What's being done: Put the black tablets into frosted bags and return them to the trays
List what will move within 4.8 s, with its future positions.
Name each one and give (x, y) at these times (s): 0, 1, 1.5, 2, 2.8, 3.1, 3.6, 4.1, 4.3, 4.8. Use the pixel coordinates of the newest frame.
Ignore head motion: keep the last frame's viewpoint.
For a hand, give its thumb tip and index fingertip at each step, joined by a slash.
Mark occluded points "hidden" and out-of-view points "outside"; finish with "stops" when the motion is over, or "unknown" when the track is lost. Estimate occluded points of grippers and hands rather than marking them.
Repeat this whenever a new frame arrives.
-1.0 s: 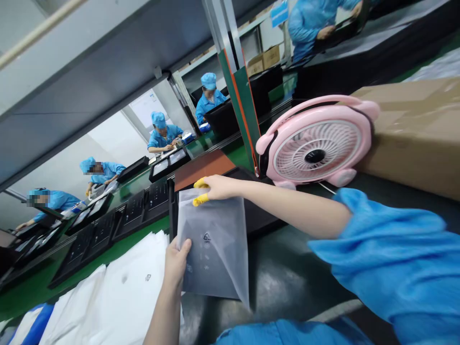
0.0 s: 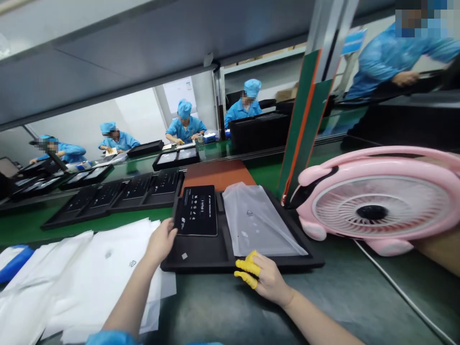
black tablet: (198, 211) (206, 215) (195, 207) (199, 229) (207, 274) (194, 276) (186, 278) (182, 249) (188, 228) (198, 230)
frosted plastic bag: (119, 268) (119, 268) (118, 273) (140, 296) (131, 272) (137, 278) (180, 276) (182, 247) (188, 227) (198, 229)
left hand: (174, 230)/(174, 220) (166, 247)/(167, 250) (150, 242)/(152, 246) (166, 265)/(163, 276) (182, 301)/(178, 320) (183, 258)/(175, 269) (196, 268)/(192, 246) (161, 237)/(158, 232) (172, 217)/(168, 218) (174, 234)/(171, 230)
right hand: (240, 277)/(232, 270) (201, 185)/(207, 188) (191, 191)/(201, 184) unknown

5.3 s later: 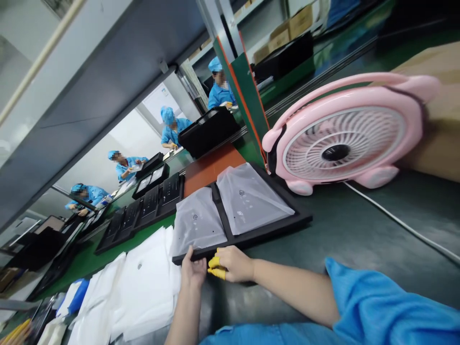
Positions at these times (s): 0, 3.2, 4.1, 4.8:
black two-slot tray: (229, 216) (213, 164) stops
black two-slot tray: (160, 199) (158, 200) (182, 240) (217, 235)
black tablet: (252, 199) (231, 154) stops
black tablet: (198, 223) (203, 172) stops
black tablet: (170, 190) (169, 190) (195, 213) (240, 207)
black tablet: (150, 202) (150, 202) (169, 218) (191, 218)
frosted plastic bag: (252, 198) (222, 155) stops
frosted plastic bag: (198, 222) (201, 172) stops
frosted plastic bag: hidden hidden (136, 293) (145, 285)
left hand: (189, 242)/(191, 244) (184, 194)/(181, 196) (157, 242)/(154, 235) (152, 254)/(150, 253)

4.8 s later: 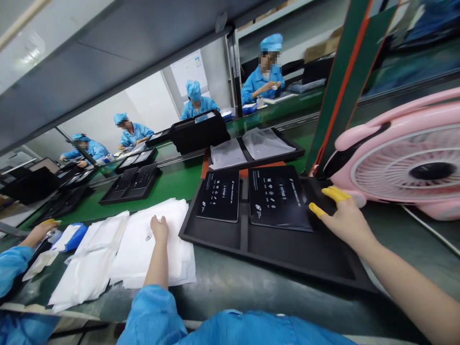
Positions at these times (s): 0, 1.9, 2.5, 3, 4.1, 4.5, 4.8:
black tablet: (277, 198) (269, 190) (271, 187) (325, 171) (249, 239) (225, 256) (214, 257)
frosted plastic bag: (152, 244) (206, 263) (209, 270) (204, 269) (198, 221) (216, 259) (217, 260)
left hand: (161, 218)/(158, 217) (232, 246)/(239, 263) (248, 262)/(251, 266) (227, 255)/(225, 265) (221, 254)/(216, 241) (250, 242)/(244, 227) (259, 267)/(252, 238)
right hand: (311, 207)/(311, 193) (260, 180)/(258, 169) (250, 157)/(257, 155) (360, 163)/(365, 160) (283, 242)/(281, 239) (249, 252)/(248, 248) (240, 254)/(240, 253)

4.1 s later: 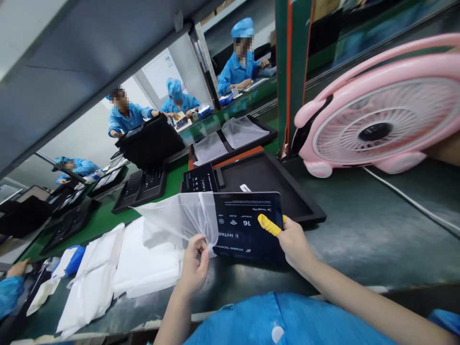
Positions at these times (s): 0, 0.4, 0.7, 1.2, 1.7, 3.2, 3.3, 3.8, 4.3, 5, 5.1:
black tablet: (234, 227) (211, 248) (200, 251) (217, 244) (220, 238) (262, 192) stops
black tablet: (200, 181) (200, 181) (200, 181) (200, 181) (200, 181) (200, 181) (200, 181) (210, 196) (193, 188) (246, 199) (247, 206)
frosted plastic bag: (180, 220) (195, 252) (199, 253) (225, 250) (226, 241) (264, 187) stops
frosted plastic bag: hidden hidden hidden hidden hidden (145, 251) (145, 251) (143, 253) (141, 248) (191, 272) (194, 272)
left hand: (206, 246)/(202, 235) (227, 230)/(222, 217) (239, 251)/(231, 226) (208, 246)/(204, 242) (201, 239)/(199, 234) (173, 230)/(174, 230) (172, 227)/(173, 228) (167, 231)/(170, 233) (152, 228)/(156, 232) (236, 269)/(230, 267) (232, 264)/(226, 261)
right hand: (260, 223)/(262, 221) (231, 239)/(233, 235) (224, 243)/(225, 242) (236, 221)/(225, 195) (264, 171)/(270, 159) (259, 276)/(257, 279) (229, 241)/(226, 236) (193, 176)/(196, 174) (178, 173)/(183, 166) (274, 192)/(281, 180) (276, 202)/(283, 189)

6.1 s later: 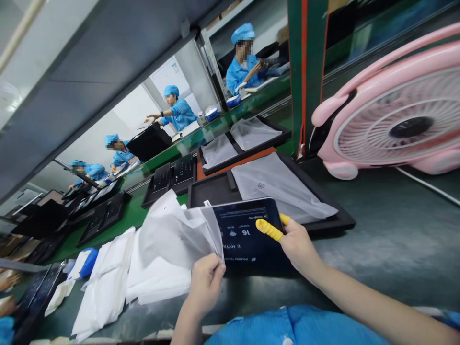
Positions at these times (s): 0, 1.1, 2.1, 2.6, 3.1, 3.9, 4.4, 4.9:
black two-slot tray: (241, 196) (241, 196) (241, 196) (241, 196) (242, 190) (237, 136) stops
black tablet: (280, 189) (280, 189) (280, 189) (280, 189) (269, 186) (255, 125) stops
black tablet: (237, 240) (197, 230) (211, 205) (214, 206) (203, 192) (220, 144) stops
frosted plastic bag: (280, 188) (280, 188) (280, 188) (280, 188) (275, 182) (254, 124) stops
frosted plastic bag: (178, 238) (201, 236) (211, 203) (215, 205) (203, 190) (220, 143) stops
left hand: (221, 257)/(220, 273) (178, 224)/(175, 225) (190, 193)/(189, 195) (186, 208)/(183, 208) (176, 212)/(175, 211) (206, 162)/(202, 163) unknown
right hand: (256, 225)/(256, 218) (252, 208)/(251, 201) (209, 123)/(211, 124) (304, 260)/(297, 260) (324, 215)/(322, 205) (284, 122)/(291, 119) (230, 175)/(229, 177) (235, 175)/(232, 178)

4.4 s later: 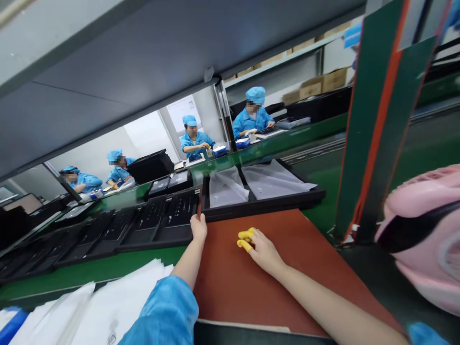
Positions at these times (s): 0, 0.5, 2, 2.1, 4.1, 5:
black two-slot tray: (161, 245) (163, 216) outside outside outside outside
black tablet: (180, 208) (180, 208) (286, 287) (299, 286) hidden outside
black tablet: (151, 213) (152, 212) (191, 295) (212, 305) stops

